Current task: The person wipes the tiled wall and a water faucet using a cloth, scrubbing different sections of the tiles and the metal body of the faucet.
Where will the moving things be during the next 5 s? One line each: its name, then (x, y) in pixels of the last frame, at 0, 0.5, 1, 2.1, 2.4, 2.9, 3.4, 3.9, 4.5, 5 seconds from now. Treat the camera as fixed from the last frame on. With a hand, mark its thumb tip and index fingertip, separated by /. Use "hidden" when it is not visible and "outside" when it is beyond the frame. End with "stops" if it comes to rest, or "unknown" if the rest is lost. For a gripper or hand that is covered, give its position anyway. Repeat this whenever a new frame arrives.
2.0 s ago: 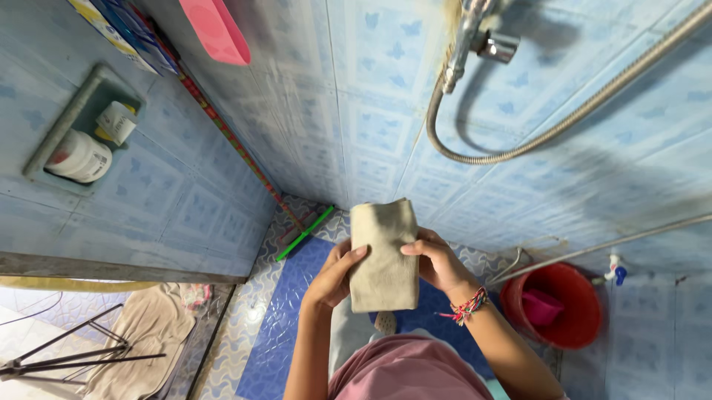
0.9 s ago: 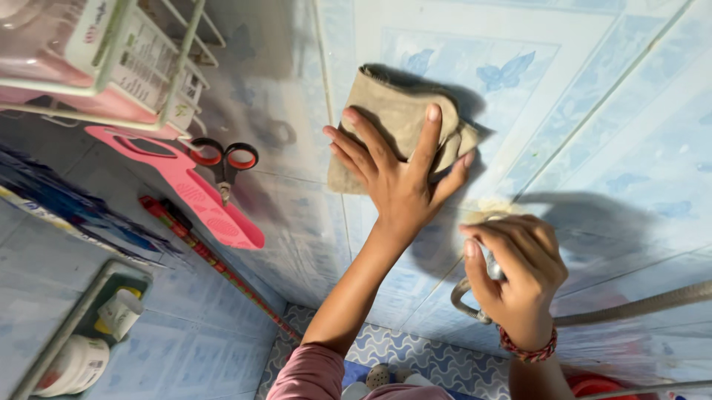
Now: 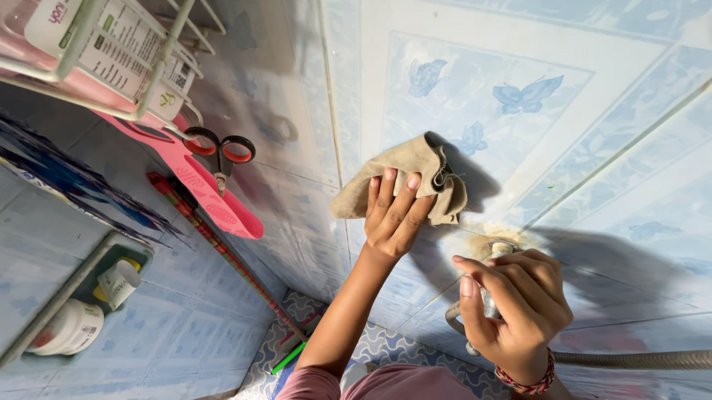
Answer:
beige cleaning cloth: (403, 180) (391, 45) (426, 116) (445, 285) (465, 296) (435, 274) (424, 288) (435, 293) (391, 228) (384, 177)
left hand: (422, 194)/(429, 187) (389, 58)/(402, 16) (424, 174)/(423, 137) (427, 280)/(440, 256) (407, 307)/(432, 287) (410, 279)/(409, 205) (400, 252)/(409, 237) (409, 305)/(408, 223) (365, 222)/(310, 214) (416, 170)/(385, 166)
right hand: (468, 271)/(462, 259) (471, 272)/(463, 260) (470, 277)/(460, 264) (503, 276)/(498, 272) (517, 273)/(511, 284) (516, 305)/(484, 285) (488, 267)/(462, 277) (448, 317)/(459, 267) (445, 275)/(464, 231) (452, 269)/(461, 235)

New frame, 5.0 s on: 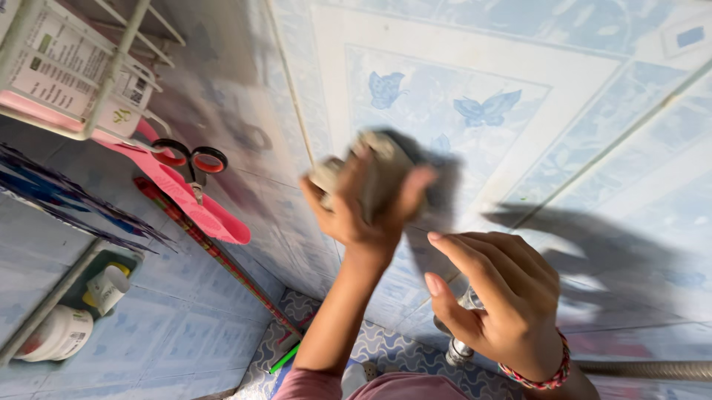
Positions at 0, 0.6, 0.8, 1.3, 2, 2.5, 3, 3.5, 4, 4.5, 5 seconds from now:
beige cleaning cloth: (365, 176) (343, 92) (386, 165) (295, 47) (291, 71) (369, 161) (294, 88) (255, 84) (271, 69) (340, 41) (400, 71)
left hand: (398, 169)/(365, 165) (374, 60)/(355, 57) (405, 142)/(387, 142) (324, 18)/outside (337, 38)/(323, 26) (401, 142)/(389, 140) (313, 61)/(285, 45) (260, 56)/(225, 47) (281, 22)/(253, 8) (385, 33)/outside (440, 44)/(433, 21)
right hand: (432, 269)/(440, 235) (432, 265)/(438, 240) (432, 265)/(437, 241) (431, 266)/(435, 250) (429, 278)/(431, 260) (426, 290)/(423, 274) (434, 279)/(431, 266) (430, 283)/(428, 273) (441, 272)/(435, 263) (455, 266)/(447, 261) (456, 266)/(452, 265)

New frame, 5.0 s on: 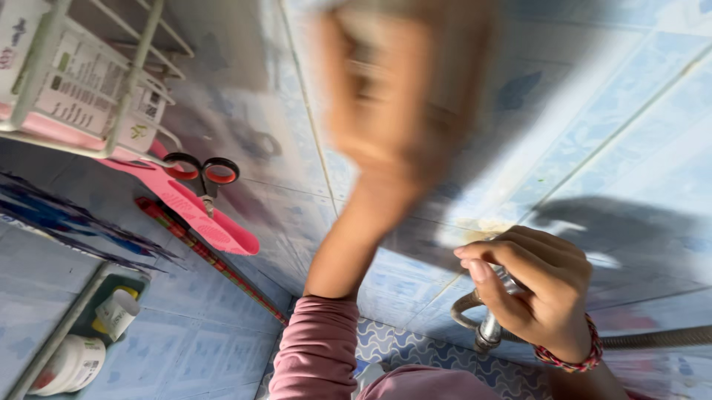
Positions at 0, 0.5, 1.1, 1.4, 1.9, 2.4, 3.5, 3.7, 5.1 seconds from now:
beige cleaning cloth: (406, 56) (641, 82) (378, 142) (435, 172) (354, 196) (302, 118) (329, 187) (268, 130) (301, 187)
left hand: (444, 25)/(437, 1) (644, 97)/(661, 62) (409, 121)/(382, 124) (465, 169)/(448, 162) (376, 186)/(344, 180) (320, 115)/(287, 104) (344, 164)/(326, 165) (290, 110)/(256, 109) (315, 178)/(298, 180)
right hand: (473, 253)/(467, 252) (512, 242)/(505, 255) (439, 254)/(455, 280) (442, 255)/(456, 286) (478, 241)/(474, 276) (499, 229)/(494, 273) (514, 236)/(503, 278) (517, 235)/(505, 278) (541, 237)/(526, 269)

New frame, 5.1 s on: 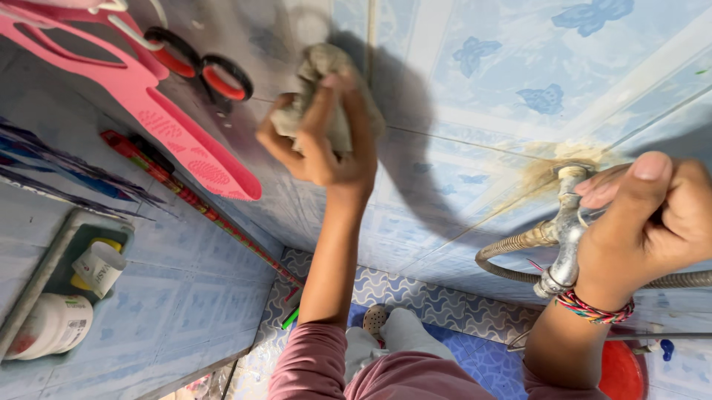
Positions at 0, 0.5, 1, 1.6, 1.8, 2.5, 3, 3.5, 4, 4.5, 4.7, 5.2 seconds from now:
beige cleaning cloth: (328, 102) (432, 182) (482, 89) (385, 76) (434, 87) (353, 93) (355, 178) (439, 66) (510, 134) (658, 115) (600, 155) outside
left hand: (344, 91)/(325, 92) (449, 174)/(450, 177) (494, 102)/(494, 97) (434, 66)/(421, 62) (459, 81)/(457, 86) (389, 105)/(375, 93) (361, 167)/(350, 172) (483, 46)/(473, 48) (539, 132)/(550, 137) (656, 109)/(683, 138) (614, 160)/(620, 190) outside
right hand: (651, 161)/(612, 202) (527, 233)/(541, 225) (441, 197)/(484, 180) (460, 208)/(476, 215) (462, 208)/(476, 216) (459, 203)/(472, 209) (454, 201)/(467, 209) (444, 198)/(459, 206) (433, 197)/(457, 199) (416, 217)/(436, 202) (424, 217)/(444, 205) (438, 214)/(457, 211)

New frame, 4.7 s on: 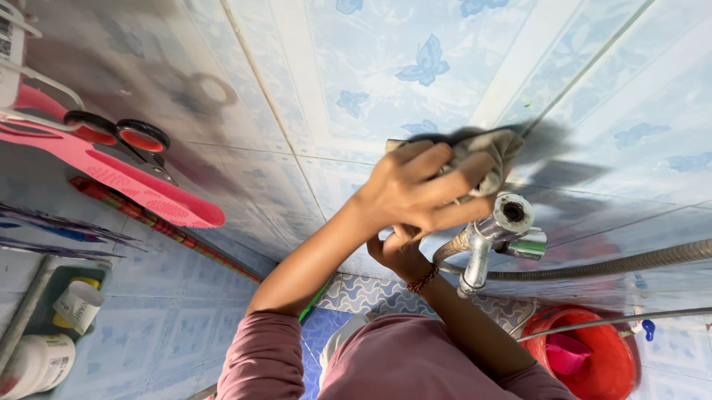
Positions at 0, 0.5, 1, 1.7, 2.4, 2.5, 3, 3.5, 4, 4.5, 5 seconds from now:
beige cleaning cloth: (469, 161) (447, 24) (353, 63) (337, 191) (325, 191) (331, 197) (322, 176) (364, 227) (395, 196) (366, 210) (371, 183)
left hand: (482, 164)/(486, 190) (509, 6)/outside (374, 68)/(353, 60) (343, 180)/(330, 185) (337, 180)/(324, 187) (344, 186)/(330, 191) (337, 163)/(322, 169) (352, 226)/(353, 212) (342, 247)/(319, 202) (331, 256)/(311, 219) (314, 265)/(296, 228)
right hand: (373, 224)/(387, 212) (381, 221)/(394, 216) (384, 224)/(396, 219) (373, 219)/(391, 214) (354, 198)/(369, 188) (356, 196)/(369, 189) (382, 221)/(401, 214) (368, 242)/(391, 207) (370, 218)/(378, 212) (344, 232)/(343, 222) (346, 201)/(334, 198)

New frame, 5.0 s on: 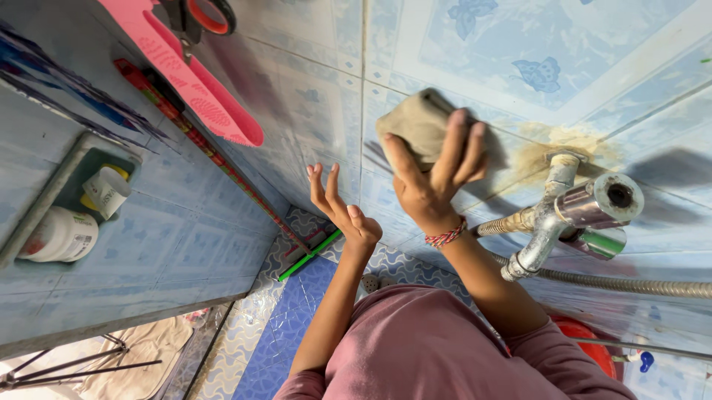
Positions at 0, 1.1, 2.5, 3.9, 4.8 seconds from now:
beige cleaning cloth: (432, 133) (382, 162) (280, 116) (380, 123) (431, 133)
left hand: (348, 206)/(335, 165) (324, 210)/(316, 178) (279, 194)/(291, 167) (296, 203)/(304, 178) (345, 193)/(344, 164)
right hand: (398, 147)/(389, 139) (369, 173)/(365, 155) (261, 121)/(245, 105) (357, 129)/(354, 122) (403, 128)/(411, 130)

